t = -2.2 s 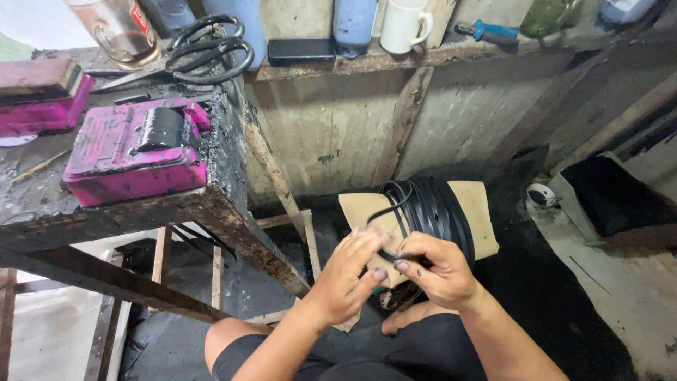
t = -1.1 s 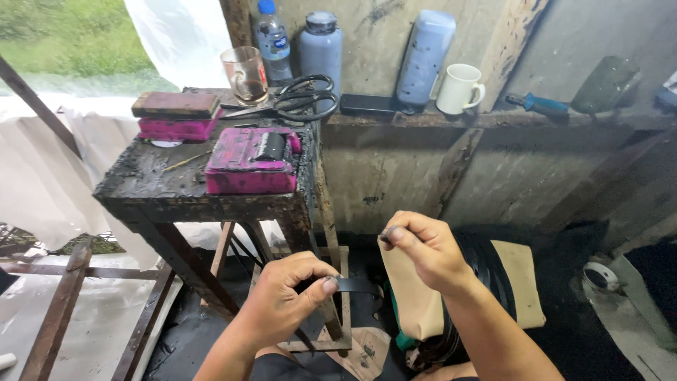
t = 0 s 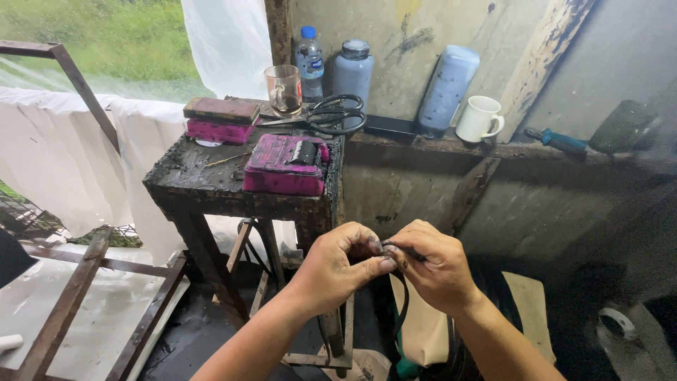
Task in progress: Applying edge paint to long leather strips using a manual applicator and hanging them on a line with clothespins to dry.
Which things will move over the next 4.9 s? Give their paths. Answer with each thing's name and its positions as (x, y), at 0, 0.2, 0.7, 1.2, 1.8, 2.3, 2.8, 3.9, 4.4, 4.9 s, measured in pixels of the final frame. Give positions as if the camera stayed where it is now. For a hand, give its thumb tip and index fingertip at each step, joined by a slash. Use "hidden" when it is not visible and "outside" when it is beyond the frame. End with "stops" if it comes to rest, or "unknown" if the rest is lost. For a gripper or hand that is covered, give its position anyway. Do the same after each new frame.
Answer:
long black leather strip: (402, 286) (396, 286) (393, 280) (358, 261) (315, 237) (220, 153) (188, 127) (290, 115) (292, 119) (294, 120)
left hand: (391, 264)/(378, 256) (389, 259)/(376, 258) (372, 245)/(366, 257) (340, 213)/(359, 233) (298, 246)/(303, 228) (104, 151)/(92, 129) (64, 120)/(57, 114) (265, 107)/(281, 107) (263, 114)/(278, 113) (269, 114)/(283, 111)
right hand: (388, 254)/(385, 246) (385, 252)/(386, 246) (371, 245)/(372, 245) (382, 270)/(379, 267) (383, 242)/(372, 234) (422, 180)/(416, 170) (384, 154)/(388, 159) (322, 79)/(313, 102) (340, 106)/(338, 120) (372, 92)/(367, 84)

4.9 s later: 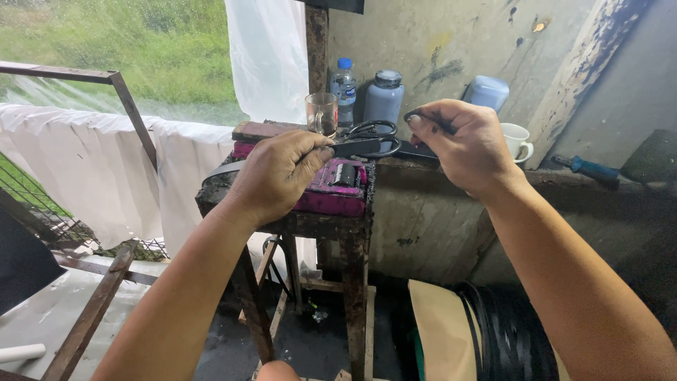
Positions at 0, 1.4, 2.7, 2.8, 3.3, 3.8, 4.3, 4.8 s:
long black leather strip: (344, 149) (346, 153) (331, 155) (330, 152) (340, 151) (281, 148) (273, 120) (294, 122)
left hand: (322, 144)/(332, 141) (328, 145)/(335, 149) (321, 133)/(334, 137) (320, 139)/(327, 140) (333, 147)/(342, 146) (263, 152)/(262, 147) (266, 125)/(264, 121) (281, 117)/(279, 123)
right hand: (416, 125)/(411, 117) (377, 154)/(367, 140) (364, 145)/(355, 153) (364, 141)/(354, 149) (354, 144)/(347, 151) (367, 135)/(363, 137) (355, 157)/(349, 144) (348, 164)/(347, 148)

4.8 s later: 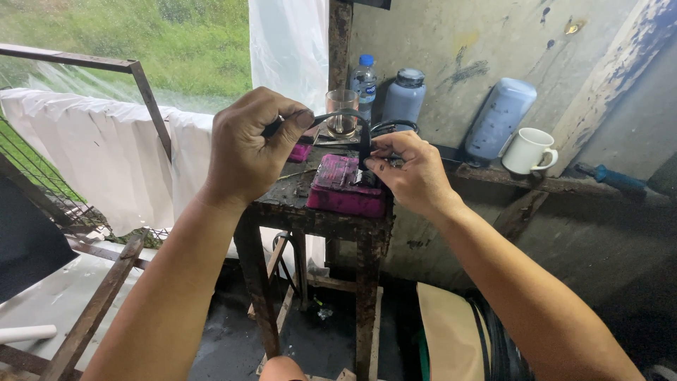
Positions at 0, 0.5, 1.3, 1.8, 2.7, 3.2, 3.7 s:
long black leather strip: (320, 117) (322, 119) (286, 125) (282, 151) (351, 169) (357, 170) (364, 170)
left hand: (310, 112)/(308, 117) (309, 111)/(310, 116) (268, 125)/(269, 120) (263, 150)/(264, 143) (342, 168)/(346, 163) stops
right hand: (371, 163)/(370, 147) (368, 167)/(368, 153) (369, 165)/(361, 146) (363, 169)/(350, 160) (372, 171)/(359, 165) (394, 176)/(382, 168) (430, 180)/(419, 169)

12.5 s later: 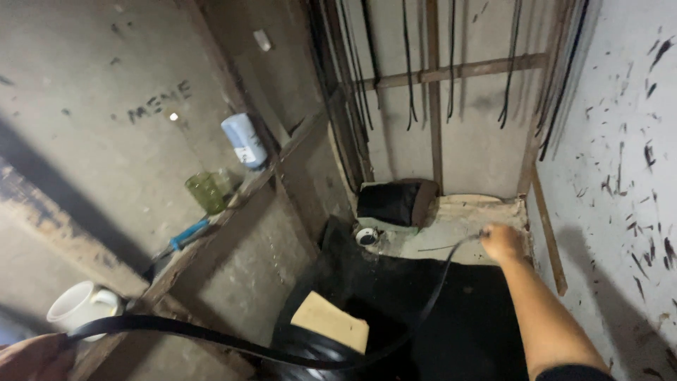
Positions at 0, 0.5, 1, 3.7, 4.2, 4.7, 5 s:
long black leather strip: (307, 362) (296, 231) (370, 114) (507, 10) outside outside outside
right hand: (484, 239)/(482, 237) (517, 300)/(514, 306) (530, 230)/(527, 225) outside outside outside outside

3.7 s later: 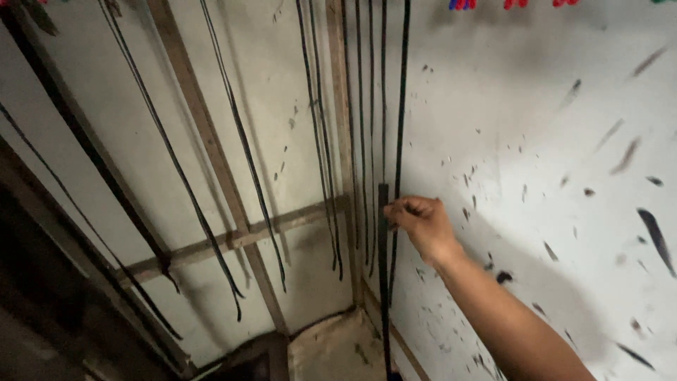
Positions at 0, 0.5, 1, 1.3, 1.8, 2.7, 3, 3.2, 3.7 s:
long black leather strip: (385, 291) (393, 218) (381, 175) (381, 157) (400, 139) (422, 129) (424, 123) (425, 118) (429, 108)
blue plastic clothespin: (457, 4) (457, 4) (457, 4) (457, 4) (457, 4) outside outside outside outside
right hand: (388, 208)/(388, 216) (395, 177)/(396, 180) (390, 136)/(394, 144) (399, 117)/(400, 128) (421, 98)/(420, 107) (446, 74)/(444, 81) (451, 56)/(450, 65) (453, 44)/(452, 53) (457, 22)/(457, 37)

